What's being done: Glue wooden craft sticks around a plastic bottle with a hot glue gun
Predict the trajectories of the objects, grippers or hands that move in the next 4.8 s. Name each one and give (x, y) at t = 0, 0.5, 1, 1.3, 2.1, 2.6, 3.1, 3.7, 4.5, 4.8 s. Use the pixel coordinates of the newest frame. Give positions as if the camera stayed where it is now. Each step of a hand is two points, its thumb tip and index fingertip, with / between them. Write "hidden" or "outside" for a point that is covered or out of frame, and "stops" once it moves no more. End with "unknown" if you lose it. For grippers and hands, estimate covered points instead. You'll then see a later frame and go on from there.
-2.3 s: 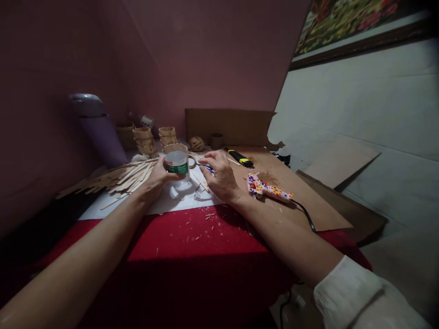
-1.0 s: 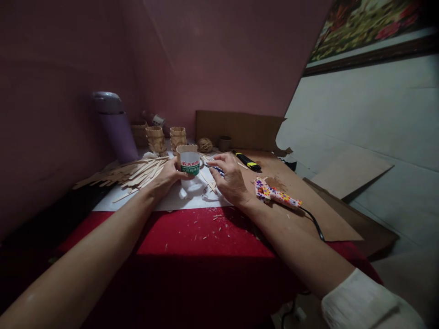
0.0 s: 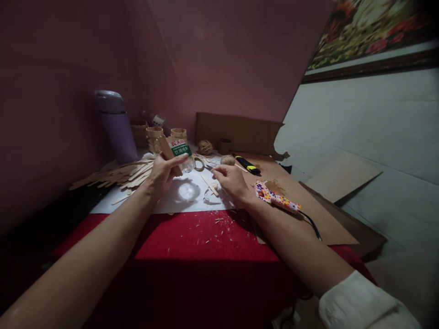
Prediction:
cut plastic bottle with green label and craft sticks: (178, 155) (186, 161) (189, 162) (189, 162) (187, 161) (174, 160) stops
floral hot glue gun: (270, 196) (270, 196) (268, 193) (276, 179) (260, 188) (256, 198) (258, 194) (257, 196) (265, 190) (262, 192)
left hand: (189, 155)/(181, 145) (185, 149)/(192, 151) (187, 147)/(195, 151) (190, 149)/(195, 151) (195, 165)/(182, 162) (226, 173)/(223, 171) (241, 179)/(236, 184) (234, 183)/(236, 188) (247, 184)/(241, 185) (253, 174)/(242, 191)
right hand: (214, 170)/(210, 175) (253, 172)/(251, 174) (272, 199)/(264, 193) (276, 185)/(272, 189) (259, 194)/(253, 182) (263, 202)/(252, 188) (263, 201)/(254, 186) (264, 203)/(252, 191) (261, 198)/(258, 185) (258, 199)/(253, 189)

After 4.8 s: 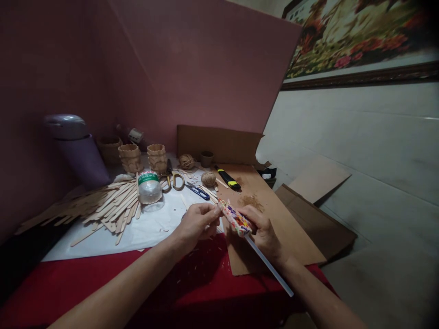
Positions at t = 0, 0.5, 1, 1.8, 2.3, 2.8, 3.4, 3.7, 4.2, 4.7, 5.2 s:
floral hot glue gun: (237, 220) (248, 203) (236, 205) (234, 215) (235, 204) (239, 205) stops
small wooden stick scrap: (219, 211) (216, 204) (213, 198) (212, 195) (211, 194) (214, 199) (218, 206) (220, 206) (219, 204) (221, 204) (223, 203)
left hand: (227, 206)/(218, 221) (210, 208)/(205, 214) (213, 199)/(213, 198) (221, 212)/(229, 211) (211, 198)/(211, 200) (211, 196)/(202, 210) (222, 201)/(216, 214) (228, 209)/(220, 217) (224, 207)/(219, 214) (218, 199)/(213, 215) (227, 204)/(225, 213)
right hand: (234, 227)/(230, 215) (243, 215)/(244, 222) (230, 215)/(234, 229) (227, 223)/(227, 229) (233, 214)/(233, 228) (236, 213)/(233, 216) (236, 216)/(235, 218) (235, 217)/(237, 226) (235, 215)/(232, 228) (247, 207)/(242, 225) (243, 211)/(237, 222)

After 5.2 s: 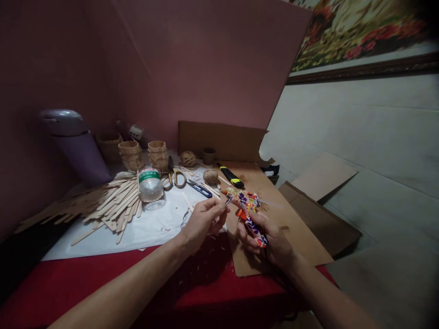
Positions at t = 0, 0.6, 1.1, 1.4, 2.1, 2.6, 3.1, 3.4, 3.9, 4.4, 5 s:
floral hot glue gun: (246, 204) (244, 204) (235, 191) (235, 193) (233, 195) (231, 195) (231, 195) (232, 196) (235, 194) (234, 196) (238, 193)
small wooden stick scrap: (226, 202) (226, 200) (222, 198) (219, 196) (214, 193) (212, 194) (213, 193) (214, 195) (215, 196) (216, 198) hidden
left hand: (231, 203)/(228, 212) (229, 203)/(223, 210) (199, 193)/(199, 197) (207, 193)/(204, 201) (216, 197)/(215, 200) (216, 198)/(215, 201) (216, 197)/(216, 201) (215, 198)/(212, 203) (210, 194)/(203, 207) (218, 199)/(213, 209) (227, 205)/(218, 215)
right hand: (247, 210)/(241, 222) (248, 209)/(244, 228) (235, 192)/(233, 204) (236, 194)/(234, 201) (234, 197)/(229, 210) (232, 199)/(229, 217) (233, 199)/(229, 221) (234, 200)/(232, 222) (239, 199)/(234, 211) (238, 202)/(232, 212) (242, 198)/(235, 205)

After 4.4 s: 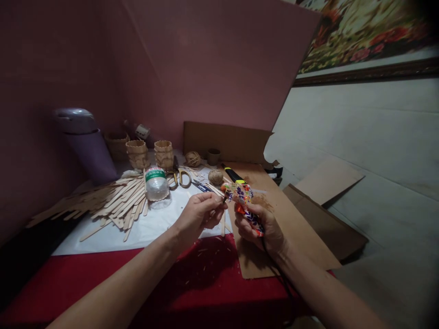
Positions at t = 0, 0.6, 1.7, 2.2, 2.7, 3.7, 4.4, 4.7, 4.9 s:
small wooden stick scrap: (224, 198) hidden (219, 197) (220, 195) (222, 192) (217, 192) (222, 191) stops
left hand: (226, 199)/(220, 209) (234, 205)/(225, 215) (216, 204)/(214, 212) (215, 202)/(215, 212) (230, 197)/(222, 203) (223, 195)/(221, 200) (227, 195)/(221, 196) (224, 194)/(222, 200) (225, 193)/(221, 202)
right hand: (246, 203)/(239, 213) (249, 199)/(242, 206) (238, 203)/(237, 225) (240, 200)/(225, 198) (241, 198)/(238, 214) (237, 201)/(234, 222) (243, 198)/(241, 217) stops

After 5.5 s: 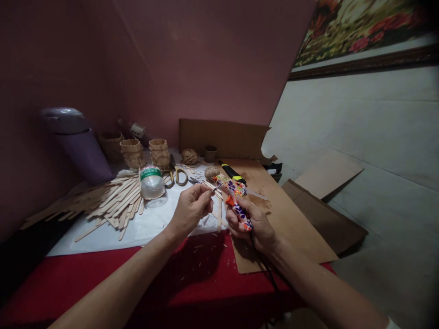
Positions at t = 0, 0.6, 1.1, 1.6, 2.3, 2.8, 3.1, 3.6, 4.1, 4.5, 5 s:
small wooden stick scrap: (214, 189) (215, 190) (219, 190) (220, 194) (223, 202) (223, 202) (222, 203) (224, 207) (224, 205) stops
left hand: (217, 191)/(213, 197) (218, 191)/(211, 198) (220, 192)/(213, 197) (218, 192)/(211, 209) (223, 205)/(225, 217) (223, 207)/(225, 215) (222, 204)/(225, 215) (226, 207)/(221, 221) (229, 204)/(222, 211) (223, 200)/(221, 214) (226, 205)/(220, 214)
right hand: (235, 195)/(234, 217) (234, 196)/(234, 219) (241, 196)/(231, 204) (247, 196)/(237, 206) (244, 201)/(233, 211) (243, 201)/(231, 210) (243, 200)/(231, 210) (243, 200)/(231, 212) (245, 198)/(233, 211) (242, 199)/(230, 212) (241, 200)/(231, 214)

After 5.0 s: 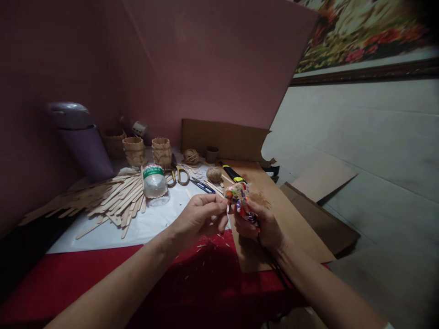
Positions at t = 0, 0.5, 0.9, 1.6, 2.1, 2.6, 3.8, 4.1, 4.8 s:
floral hot glue gun: (239, 196) (239, 195) (242, 194) (243, 198) (241, 192) stops
small wooden stick scrap: (228, 203) (229, 207) (226, 202) (222, 204) (223, 195) (223, 194) (221, 193) (221, 193) hidden
left hand: (232, 204)/(225, 213) (230, 209)/(224, 215) (228, 206)/(229, 213) (222, 210)/(216, 216) (225, 199)/(226, 210) (224, 197)/(228, 208) (229, 204)/(227, 212) (229, 197)/(221, 203) (211, 195)/(212, 200)
right hand: (245, 200)/(234, 214) (246, 200)/(234, 213) (250, 200)/(235, 209) (249, 210)/(238, 207) (248, 202)/(236, 202) (247, 197)/(236, 203) (247, 191)/(245, 204) (242, 194)/(238, 207) (240, 195)/(236, 205)

